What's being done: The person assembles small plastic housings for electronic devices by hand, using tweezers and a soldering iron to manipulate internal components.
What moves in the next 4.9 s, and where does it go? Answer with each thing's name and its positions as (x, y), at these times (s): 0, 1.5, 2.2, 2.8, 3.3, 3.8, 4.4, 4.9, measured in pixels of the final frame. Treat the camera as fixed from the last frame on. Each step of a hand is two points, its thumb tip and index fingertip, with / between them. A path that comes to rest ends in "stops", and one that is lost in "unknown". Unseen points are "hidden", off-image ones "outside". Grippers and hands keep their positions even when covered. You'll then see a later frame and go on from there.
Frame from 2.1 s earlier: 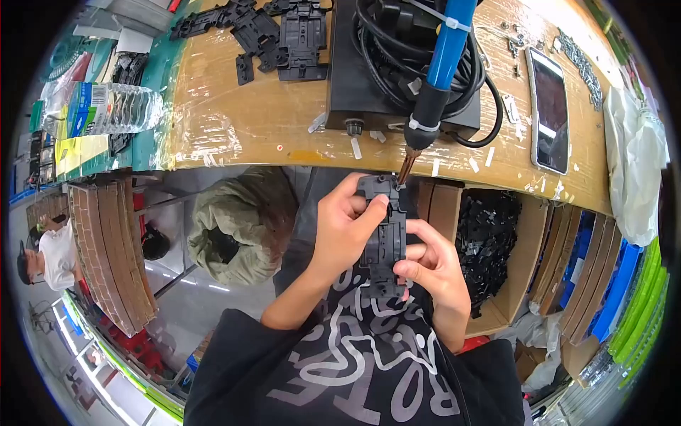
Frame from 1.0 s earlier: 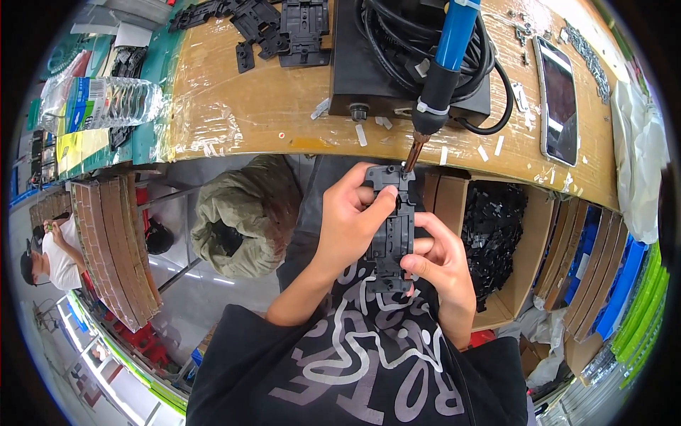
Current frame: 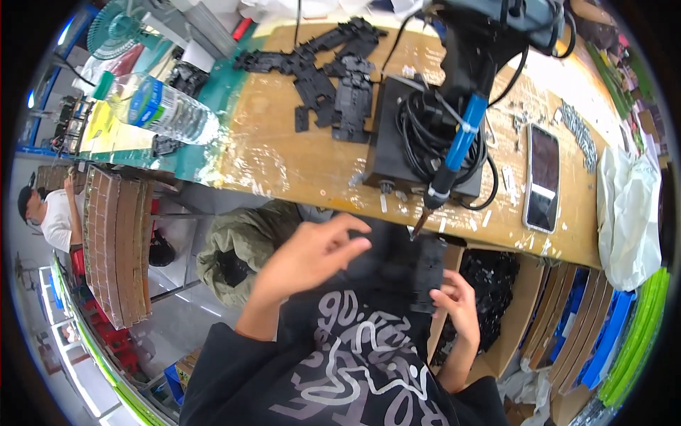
black plastic chassis plate: (266, 62) (274, 58) (264, 83) (317, 148) (366, 208) (390, 245) (393, 276) (418, 332)
small silver metal clip: hidden hidden hidden hidden (498, 235) (471, 241) (463, 258) hidden
left hand: (365, 245)/(364, 231) (269, 61)/(262, 59) (254, 77)/(260, 79) (315, 153)/(315, 132) (348, 239)/(360, 166) (375, 268)/(348, 240) (386, 300)/(356, 274) (399, 303)/(414, 300)
right hand: (434, 293)/(438, 276) (564, 133)/(570, 131) (589, 160)/(590, 160) (584, 179)/(584, 177) (492, 243)/(517, 240) (467, 246)/(486, 241) (467, 260)/(480, 258) (478, 310)/(496, 300)

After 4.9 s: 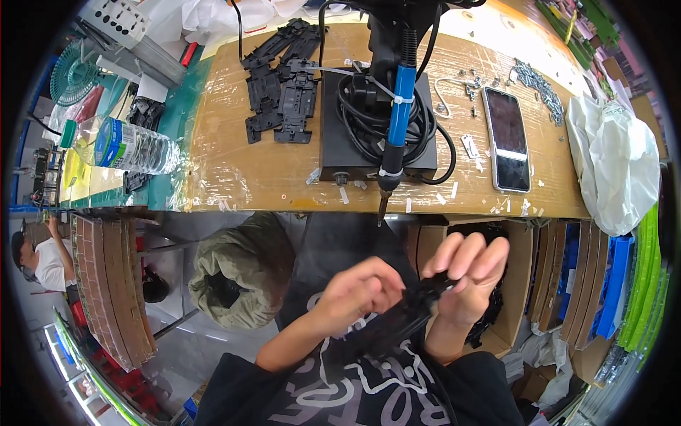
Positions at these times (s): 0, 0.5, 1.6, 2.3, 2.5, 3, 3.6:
black plastic chassis plate: (399, 316) (369, 279) (373, 272) stops
left hand: (376, 290)/(393, 285) (369, 255)/(374, 246) (373, 244)/(378, 235) stops
right hand: (457, 284)/(476, 270) (403, 248)/(415, 229) (385, 279)/(388, 258) (384, 274)/(387, 253) stops

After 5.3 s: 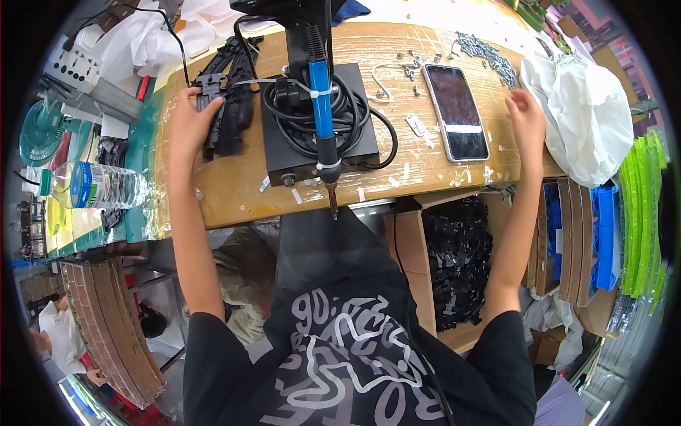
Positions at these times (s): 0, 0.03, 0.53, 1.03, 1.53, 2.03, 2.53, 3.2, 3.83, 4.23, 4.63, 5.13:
black plastic chassis plate: (214, 113) (212, 114) (169, 180) (242, 264) (268, 276) (297, 300) (330, 314) (336, 303) (341, 269) stops
small silver metal clip: hidden hidden hidden (446, 157) (365, 254) (363, 260) (382, 269) hidden hidden hidden hidden hidden
left hand: (218, 96)/(194, 93) (216, 96)/(194, 92) (150, 161)/(165, 144) (218, 253)/(268, 183) (309, 273)/(225, 221) (345, 294)/(258, 277) (372, 301)/(332, 270) (347, 285)/(357, 270) (338, 243)/(333, 233) stops
right hand: (514, 106)/(517, 101) (508, 93)/(513, 89) (504, 78)/(499, 78) (448, 160)/(454, 144) (366, 268)/(378, 252) (360, 266)/(375, 254) (381, 271)/(400, 261) (365, 279)/(377, 265) (353, 269)/(353, 247) (354, 266)/(354, 245) stops

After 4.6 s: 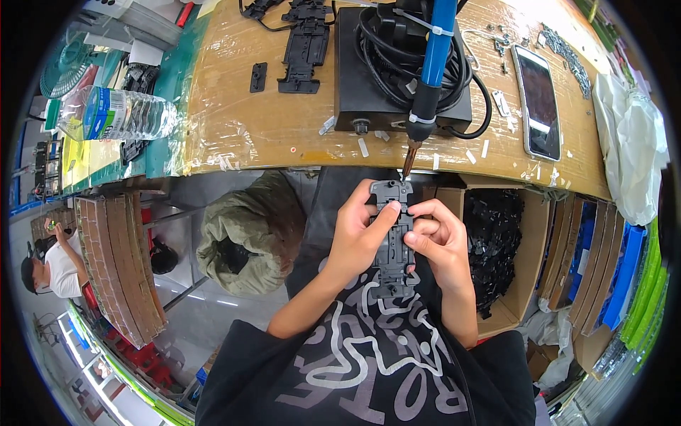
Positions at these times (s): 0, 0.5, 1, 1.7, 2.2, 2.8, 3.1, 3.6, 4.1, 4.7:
black plastic chassis plate: (393, 239) (392, 237) (389, 233) (393, 230) (392, 230) (392, 227) (433, 227) hidden hidden hidden
left hand: (395, 206)/(394, 195) (394, 206)/(394, 195) (393, 204)/(391, 189) (395, 202)/(393, 187) (394, 201)/(393, 186) (396, 198)/(393, 183) (344, 222)/(336, 188) unknown
right hand: (409, 235)/(411, 213) (409, 234)/(410, 214) (405, 230)/(405, 210) (408, 227)/(407, 208) (409, 225)/(409, 207) (412, 223)/(410, 205) (448, 218)/(451, 207) (486, 223)/(480, 221) (493, 221)/(491, 218) (573, 89)/(576, 82)

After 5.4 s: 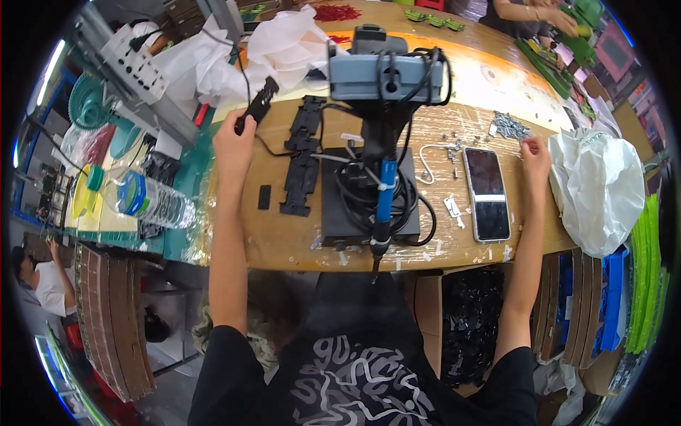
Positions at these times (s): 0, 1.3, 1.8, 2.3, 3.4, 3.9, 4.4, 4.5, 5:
black plastic chassis plate: (256, 105) (366, 317) (363, 313) (370, 312) (380, 315) (378, 318) (376, 322) (377, 323) (398, 347)
small silver metal clip: hidden (413, 288) (406, 283) (410, 284) (420, 288) (416, 290) (415, 296) (418, 299) (429, 312)
left hand: (250, 119)/(245, 116) (369, 329)/(360, 312) (364, 325)/(356, 308) (370, 326)/(364, 309) (378, 326)/(375, 311) (377, 327)/(372, 313) (374, 331)/(371, 316) (375, 331)/(372, 317) (376, 360)/(385, 338)
right hand: (526, 144)/(526, 140) (424, 288)/(423, 283) (419, 283)/(418, 279) (419, 285)/(421, 283) (424, 290)/(428, 284) (424, 293)/(427, 288) (426, 296)/(428, 292) unknown

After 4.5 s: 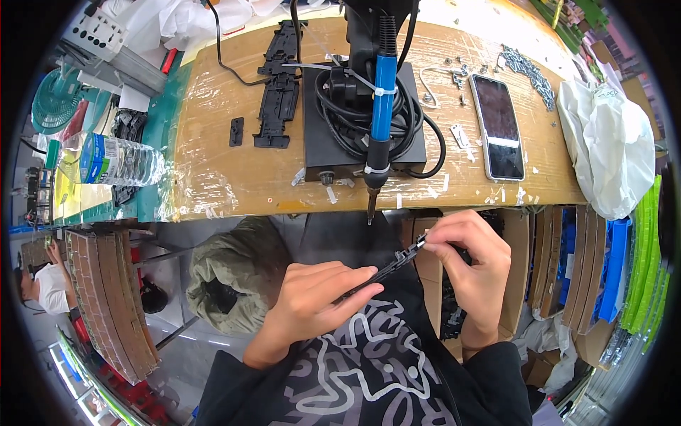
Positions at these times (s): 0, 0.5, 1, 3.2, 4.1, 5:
black plastic chassis plate: (376, 276) (401, 305) (381, 322) (367, 275) (366, 271) (367, 268)
small silver metal clip: (424, 246) (438, 262) hidden hidden hidden hidden
left hand: (373, 287)/(369, 269) (376, 323)/(386, 295) (390, 282)/(408, 272) (365, 240)/(363, 230) (363, 236)/(360, 226) (363, 232)/(359, 219)

